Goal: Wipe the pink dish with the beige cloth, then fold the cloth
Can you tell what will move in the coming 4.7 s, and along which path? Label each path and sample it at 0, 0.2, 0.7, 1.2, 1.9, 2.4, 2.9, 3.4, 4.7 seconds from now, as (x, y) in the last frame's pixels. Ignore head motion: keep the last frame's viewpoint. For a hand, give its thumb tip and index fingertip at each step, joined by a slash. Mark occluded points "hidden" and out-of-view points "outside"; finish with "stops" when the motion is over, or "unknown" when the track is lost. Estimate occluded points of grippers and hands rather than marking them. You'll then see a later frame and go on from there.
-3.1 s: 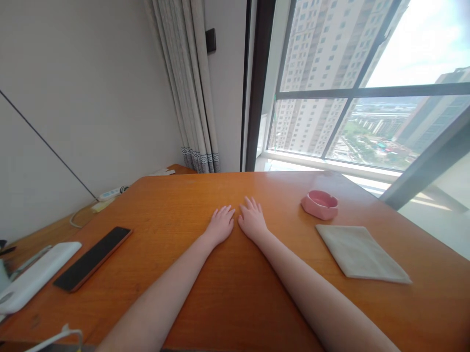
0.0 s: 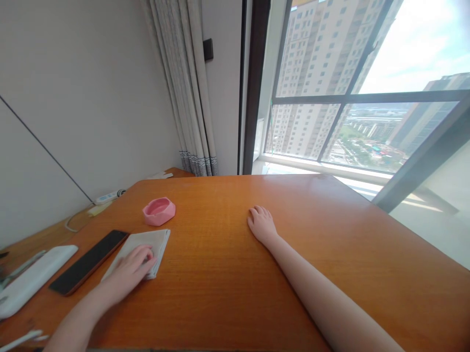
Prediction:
pink dish: (159, 210) (159, 210) (159, 210) (159, 210) (159, 210) (160, 207) (202, 202) (238, 217) (239, 221)
beige cloth: (139, 255) (137, 256) (137, 256) (137, 256) (137, 256) (137, 256) (137, 256) (137, 256) (213, 202)
left hand: (154, 256)/(153, 262) (197, 228)/(195, 231) (240, 218)/(242, 217) (241, 218)/(244, 218) (240, 217)/(244, 217) (178, 203)/(169, 202) (210, 211)/(207, 212) (247, 236)/(245, 229) (202, 196)/(207, 195)
right hand: (250, 217)/(249, 212) (248, 214)/(248, 211) (242, 216)/(238, 213) (242, 215)/(238, 213) (242, 216)/(237, 212) (243, 217)/(237, 211) (240, 211)/(240, 204) (244, 206)/(238, 206) (257, 197)/(247, 198)

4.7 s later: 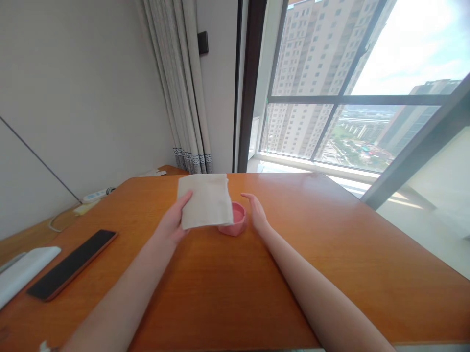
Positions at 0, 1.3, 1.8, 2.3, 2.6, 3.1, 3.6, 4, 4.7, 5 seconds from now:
pink dish: (233, 220) (228, 215) (220, 209) (221, 206) (222, 206) (223, 208) (225, 205) (220, 208) stops
beige cloth: (206, 200) (238, 217) (229, 213) (233, 216) (231, 214) (232, 216) (233, 213) (231, 217) (229, 215) (227, 218)
left hand: (195, 195)/(200, 194) (222, 214)/(225, 208) (215, 209)/(214, 210) (222, 212)/(214, 200) (220, 211)/(214, 215) (221, 212)/(217, 210) (224, 212)/(211, 199) (218, 213)/(211, 193) (220, 214)/(209, 197) (214, 214)/(213, 198)
right hand: (251, 195)/(241, 196) (233, 233)/(227, 223) (224, 227)/(222, 229) (225, 224)/(224, 224) (224, 224)/(223, 224) (226, 224)/(223, 223) (227, 223)/(225, 222) (227, 226)/(229, 228) (226, 225)/(225, 225) (224, 227)/(224, 228)

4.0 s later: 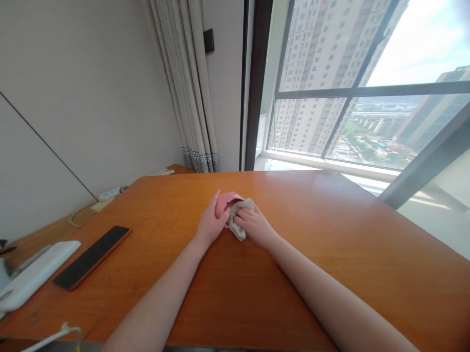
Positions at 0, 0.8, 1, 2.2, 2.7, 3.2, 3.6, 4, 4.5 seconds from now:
pink dish: (228, 205) (227, 204) (227, 204) (219, 206) (236, 213) (234, 207) (232, 211) (237, 219) hidden
beige cloth: (239, 215) (237, 213) (235, 216) (235, 212) (249, 210) (247, 205) (244, 205) (246, 209) (244, 204)
left hand: (226, 210)/(218, 191) (228, 211)/(216, 195) (222, 212)/(221, 195) (220, 201)/(224, 197) (230, 203)/(238, 200) (233, 207)/(234, 197) (227, 202)/(232, 194) (227, 203)/(240, 203) unknown
right hand: (235, 224)/(237, 226) (234, 222)/(233, 223) (232, 225)/(232, 226) (234, 229)/(225, 209) (242, 213)/(241, 198) (241, 211)/(241, 200) (238, 216)/(237, 203) (243, 211)/(243, 197) (240, 212)/(239, 201)

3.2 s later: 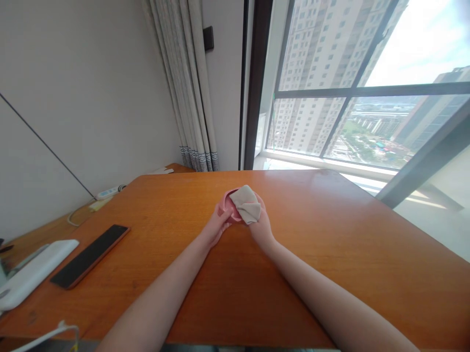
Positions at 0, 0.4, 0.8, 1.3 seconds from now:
pink dish: (233, 206) (231, 210) (236, 218) hidden

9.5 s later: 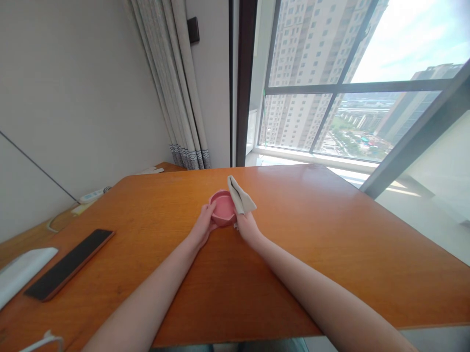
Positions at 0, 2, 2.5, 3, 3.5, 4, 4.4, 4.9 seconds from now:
pink dish: (222, 208) (218, 210) (219, 211) (224, 206) (208, 205) (218, 207) (254, 193) (296, 195)
beige cloth: (241, 198) (236, 210) (238, 212) (243, 201) (233, 209) (221, 232) stops
left hand: (217, 201)/(220, 200) (208, 201)/(211, 200) (211, 202)/(215, 201) (217, 204)/(219, 200) (199, 202)/(202, 199) (210, 201)/(213, 197) (236, 223)/(236, 207) (237, 238)/(246, 232)
right hand: (235, 202)/(235, 185) (235, 202)/(228, 204) (236, 201)/(231, 200) (239, 198)/(235, 196) (235, 204)/(231, 200) (234, 207)/(237, 188) (265, 189)/(260, 182) (310, 189)/(304, 188)

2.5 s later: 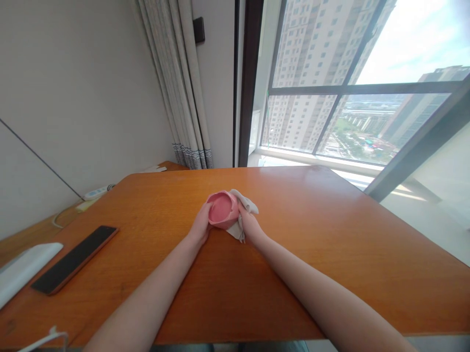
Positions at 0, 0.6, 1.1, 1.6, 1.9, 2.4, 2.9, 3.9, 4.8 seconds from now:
pink dish: (222, 210) (228, 205) (212, 205) (221, 206) (258, 194) (300, 197) stops
beige cloth: (242, 212) (247, 201) (237, 208) (226, 231) (226, 231) (226, 231) (225, 228) (228, 208) (230, 207)
left hand: (215, 202)/(218, 200) (220, 204)/(222, 200) (203, 201)/(206, 198) (213, 200)/(216, 196) (239, 223)/(240, 207) (240, 238)/(249, 233) (239, 229)/(240, 229) (225, 218)/(224, 214) (221, 217)/(224, 218)
right hand: (239, 201)/(234, 200) (243, 198)/(238, 196) (238, 204)/(234, 200) (238, 207)/(241, 188) (269, 189)/(264, 182) (314, 190)/(308, 190) (315, 188)/(325, 180) (239, 219)/(236, 215) (259, 208)/(254, 209)

